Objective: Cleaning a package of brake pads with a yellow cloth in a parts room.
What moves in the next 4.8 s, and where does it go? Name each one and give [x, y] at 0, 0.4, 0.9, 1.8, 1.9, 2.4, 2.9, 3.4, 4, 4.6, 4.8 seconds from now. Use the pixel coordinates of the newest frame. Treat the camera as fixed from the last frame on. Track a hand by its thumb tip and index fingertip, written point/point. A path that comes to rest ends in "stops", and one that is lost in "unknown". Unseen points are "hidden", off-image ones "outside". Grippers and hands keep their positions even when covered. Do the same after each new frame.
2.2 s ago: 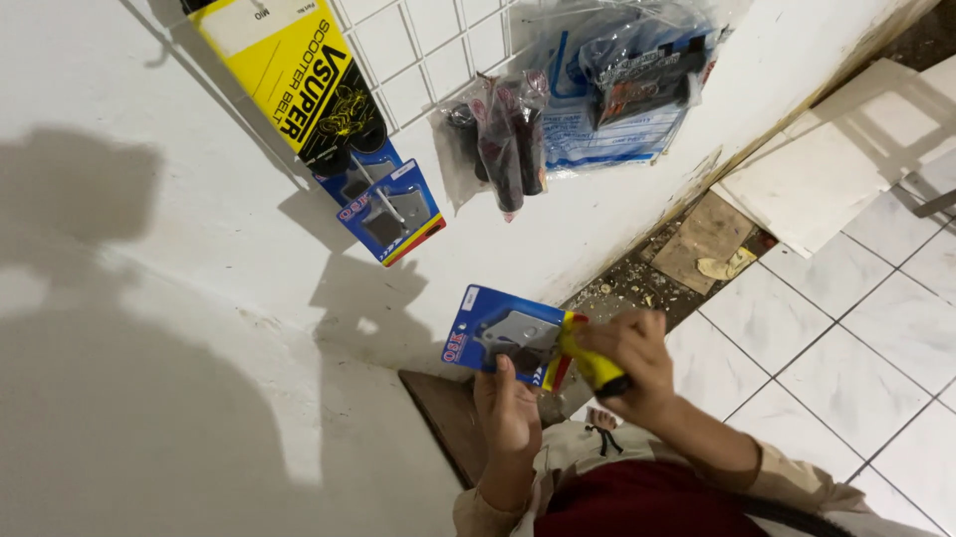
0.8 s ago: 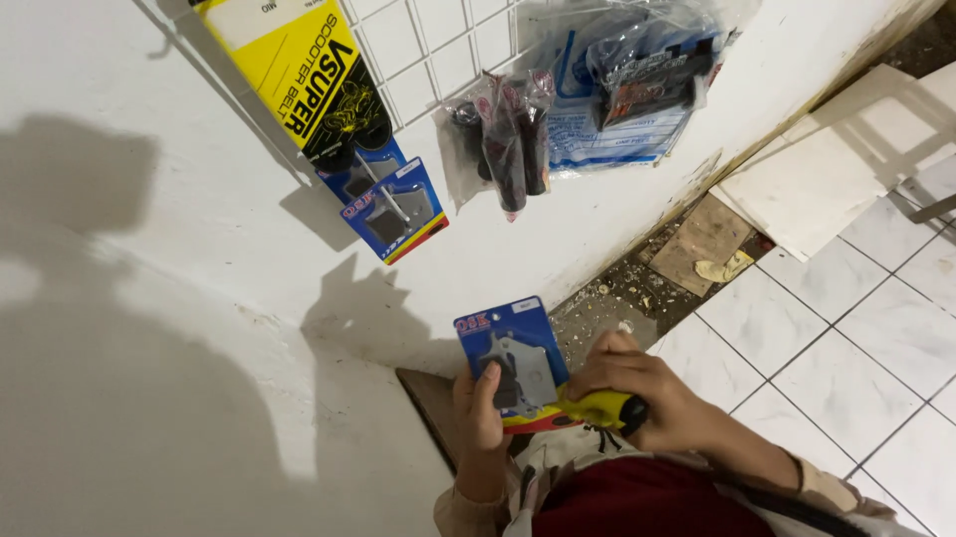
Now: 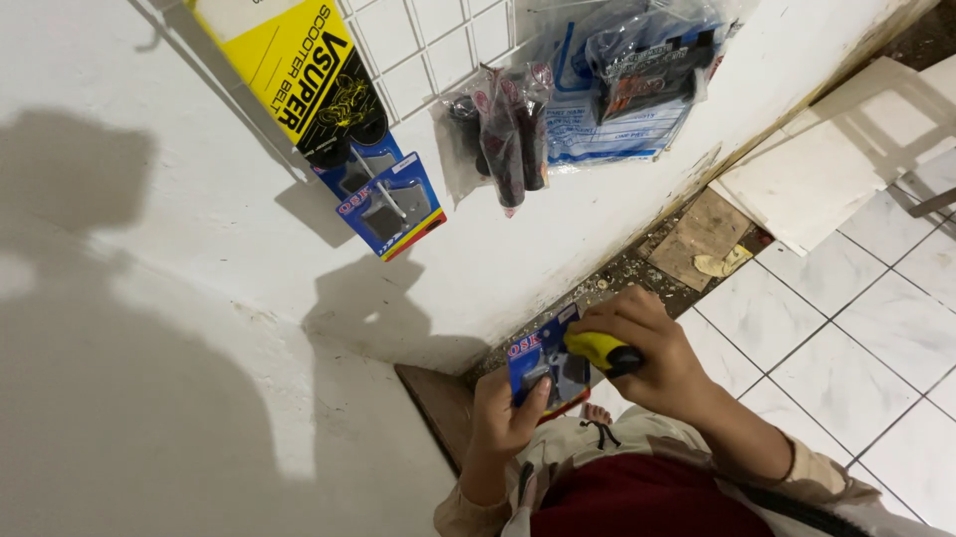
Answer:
blue brake pad package: [550, 362] [538, 358] [549, 361] [564, 342] [554, 356] [550, 352] [549, 347] [544, 346] [539, 346] [528, 310] [525, 310]
yellow cloth with black edge: [600, 351] [602, 352] [607, 356] [576, 381] [593, 350] [597, 342] [586, 361] [584, 369] [596, 343] [599, 330] [602, 329]
left hand: [545, 380]/[541, 382] [534, 374]/[530, 370] [549, 379]/[545, 377] [577, 385]/[565, 372] [565, 374]/[559, 365] [559, 369]/[552, 368] [556, 373]/[549, 366] [549, 366]/[546, 354] [530, 358]/[537, 360] [530, 363]/[539, 342] [534, 359]/[532, 336]
right hand: [610, 363]/[579, 329] [602, 362]/[579, 332] [602, 368]/[582, 337] [569, 392]/[549, 358] [589, 364]/[574, 325] [588, 346]/[579, 317] [574, 365]/[568, 333] [576, 392]/[565, 351] [593, 347]/[586, 311] [605, 342]/[586, 299] [610, 343]/[598, 295]

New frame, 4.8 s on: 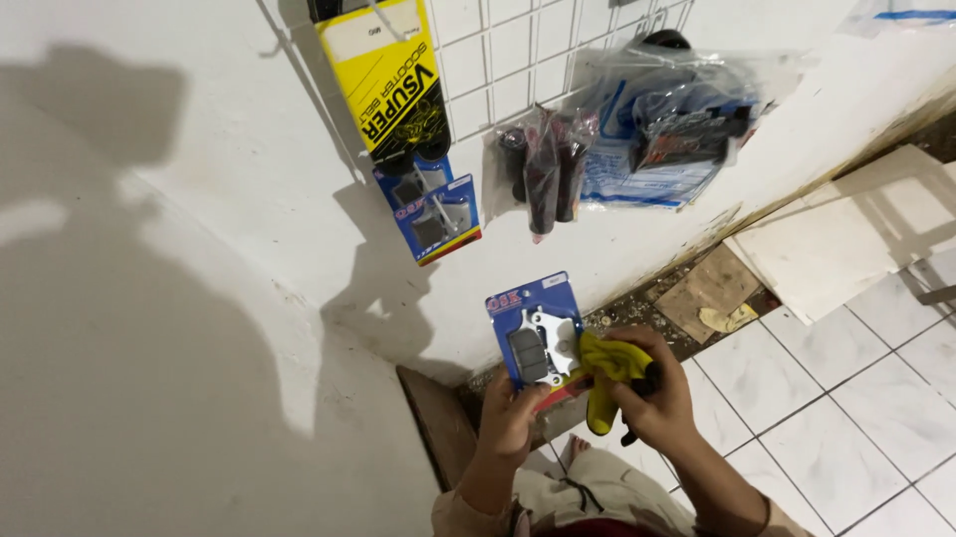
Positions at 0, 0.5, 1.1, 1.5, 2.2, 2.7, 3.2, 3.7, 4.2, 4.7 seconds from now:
blue brake pad package: [539, 340] [547, 336] [532, 335] [535, 327] [526, 324] [533, 330] [539, 328] [559, 331] [558, 345] [560, 348]
left hand: [542, 388]/[543, 366] [544, 374]/[532, 340] [534, 384]/[529, 355] [537, 374]/[530, 343] [535, 386]/[530, 348] [543, 385]/[539, 347] [548, 388]/[546, 355] [567, 394]/[578, 363] [539, 395]/[562, 364] [518, 383]/[555, 360]
right hand: [617, 385]/[613, 338] [625, 395]/[622, 350] [613, 362]/[607, 327] [609, 365]/[609, 326] [611, 361]/[606, 322] [611, 366]/[607, 327] [605, 378]/[598, 336] [602, 379]/[589, 340] [605, 391]/[602, 349] [630, 387]/[622, 345]

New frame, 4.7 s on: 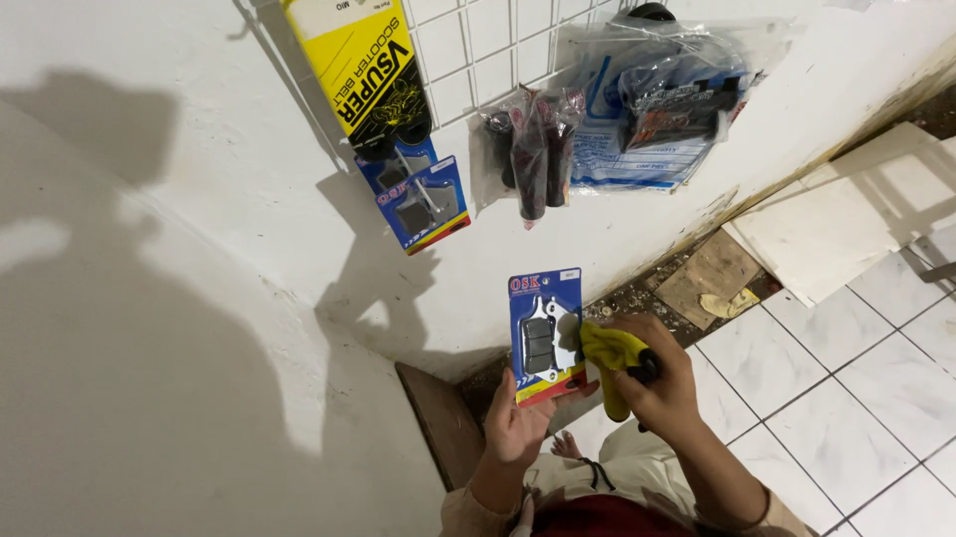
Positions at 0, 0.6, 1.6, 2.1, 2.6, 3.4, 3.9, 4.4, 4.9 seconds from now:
blue brake pad package: [548, 334] [547, 341] [550, 329] [567, 328] [572, 335] [576, 342] stops
yellow cloth with black edge: [614, 357] [620, 369] [602, 382] [603, 377] [601, 382] [597, 401] [610, 376] stops
left hand: [507, 371]/[543, 346] [539, 384]/[550, 333] [539, 371]/[542, 329] [557, 379]/[561, 339] [554, 379]/[564, 344] stops
right hand: [619, 371]/[610, 329] [623, 384]/[615, 342] [597, 394]/[588, 354] [587, 373]/[588, 342] [582, 380]/[584, 353] [579, 399]/[575, 372] [593, 371]/[596, 342] stops

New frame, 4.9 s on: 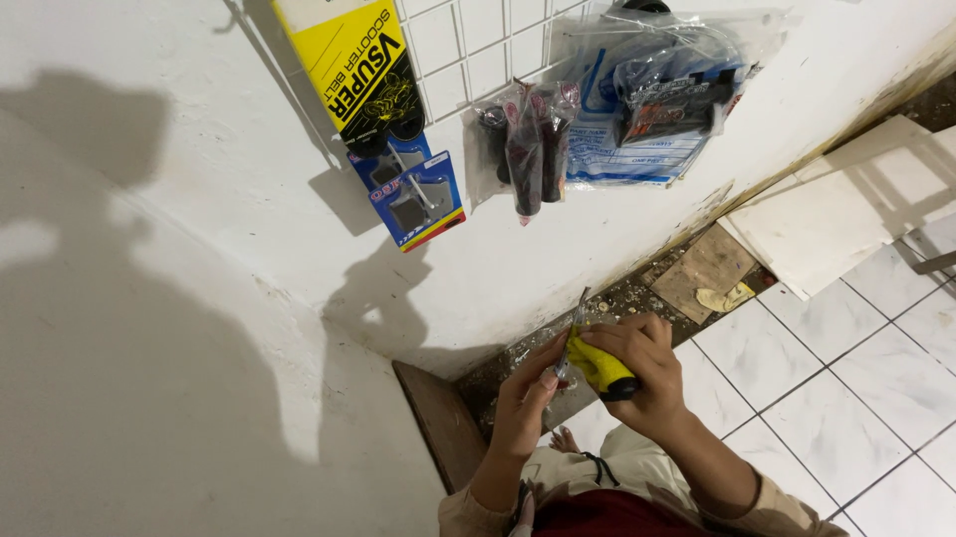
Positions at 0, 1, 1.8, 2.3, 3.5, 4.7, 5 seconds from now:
blue brake pad package: [572, 337] [578, 345] [578, 353] [574, 356] [575, 348] [583, 356] [586, 353]
yellow cloth with black edge: [602, 367] [608, 382] [618, 372] [619, 372] [614, 371] [626, 360] [623, 370]
left hand: [551, 373]/[561, 341] [558, 384]/[569, 351] [552, 396]/[568, 365] [542, 398]/[565, 371] [547, 391]/[560, 359] [560, 383]/[575, 350] [560, 391]/[572, 353]
right hand: [584, 369]/[588, 334] [588, 374]/[593, 350] [598, 368]/[603, 340] [597, 362]/[605, 338] [594, 368]/[595, 348] [618, 370]/[618, 332] [598, 368]/[605, 340]

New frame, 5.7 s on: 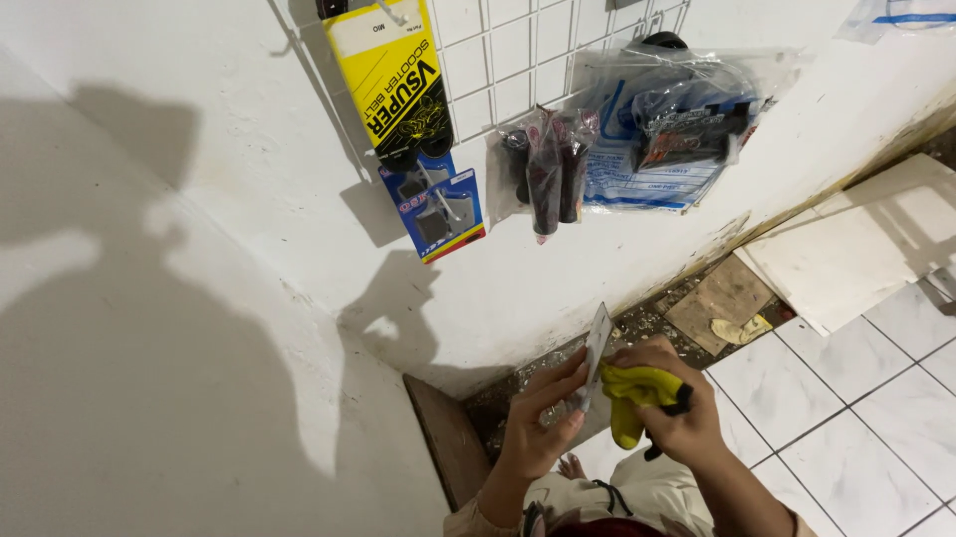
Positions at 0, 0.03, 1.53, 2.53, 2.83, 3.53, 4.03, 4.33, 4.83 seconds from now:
blue brake pad package: [595, 357] [594, 357] [582, 373] [559, 353] [583, 369] [575, 365] [580, 375] [587, 377] [580, 373]
yellow cloth with black edge: [639, 395] [639, 394] [636, 370] [629, 404] [659, 388] [648, 395] [648, 412] [662, 399] [653, 392]
left hand: [579, 410]/[584, 365] [579, 409]/[583, 365] [555, 407]/[572, 377] [521, 385]/[552, 365] [532, 393]/[557, 378] [522, 373]/[553, 357] [523, 375]/[544, 361] [527, 376]/[552, 365] [532, 394]/[528, 368]
right hand: [637, 401]/[622, 364] [637, 402]/[621, 365] [638, 382]/[625, 341] [619, 408]/[616, 375] [640, 382]/[646, 357] [632, 399]/[635, 367] [633, 421]/[630, 381] [627, 419]/[641, 388] [624, 388]/[628, 375]

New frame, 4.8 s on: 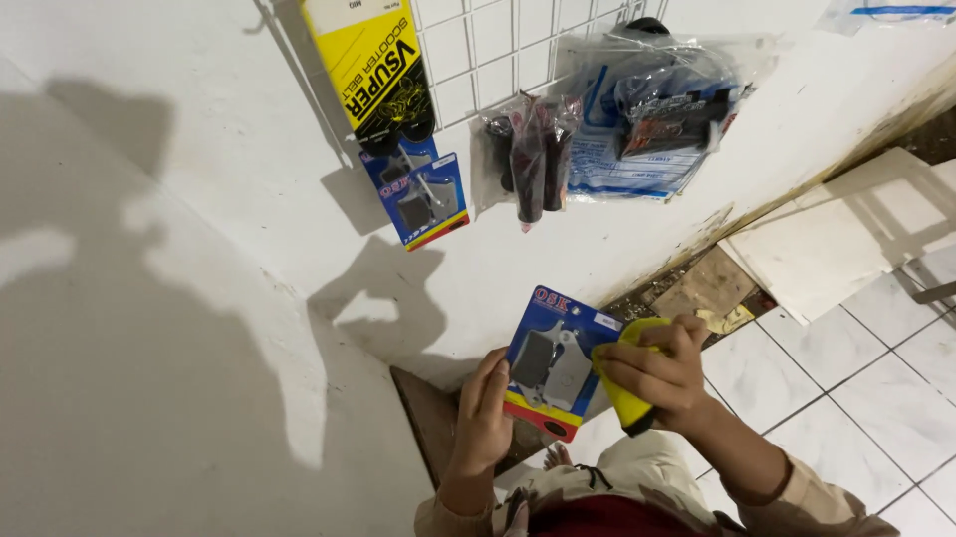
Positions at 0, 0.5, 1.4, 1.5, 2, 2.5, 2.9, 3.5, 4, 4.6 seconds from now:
blue brake pad package: [559, 362] [533, 345] [544, 352] [547, 353] [551, 350] [547, 354] [551, 352] [549, 351] [561, 355] [562, 357]
yellow cloth with black edge: [629, 379] [587, 345] [588, 356] [587, 360] [587, 358] [597, 352] [601, 353] [594, 350] [576, 366] [575, 385]
left hand: [512, 385]/[508, 358] [502, 387]/[504, 361] [513, 399]/[514, 375] [517, 401]/[513, 375] [523, 393]/[523, 369] [520, 403]/[522, 377] [520, 398]/[525, 373] [520, 393]/[521, 368] [529, 394]/[534, 368] [528, 401]/[532, 371]
right hand: [601, 376]/[605, 363] [583, 351]/[573, 318] [579, 363]/[577, 327] [580, 366]/[576, 331] [580, 364]/[577, 332] [591, 358]/[585, 329] [593, 361]/[590, 324] [586, 359]/[585, 323] [551, 373]/[558, 344] [555, 392]/[556, 361]

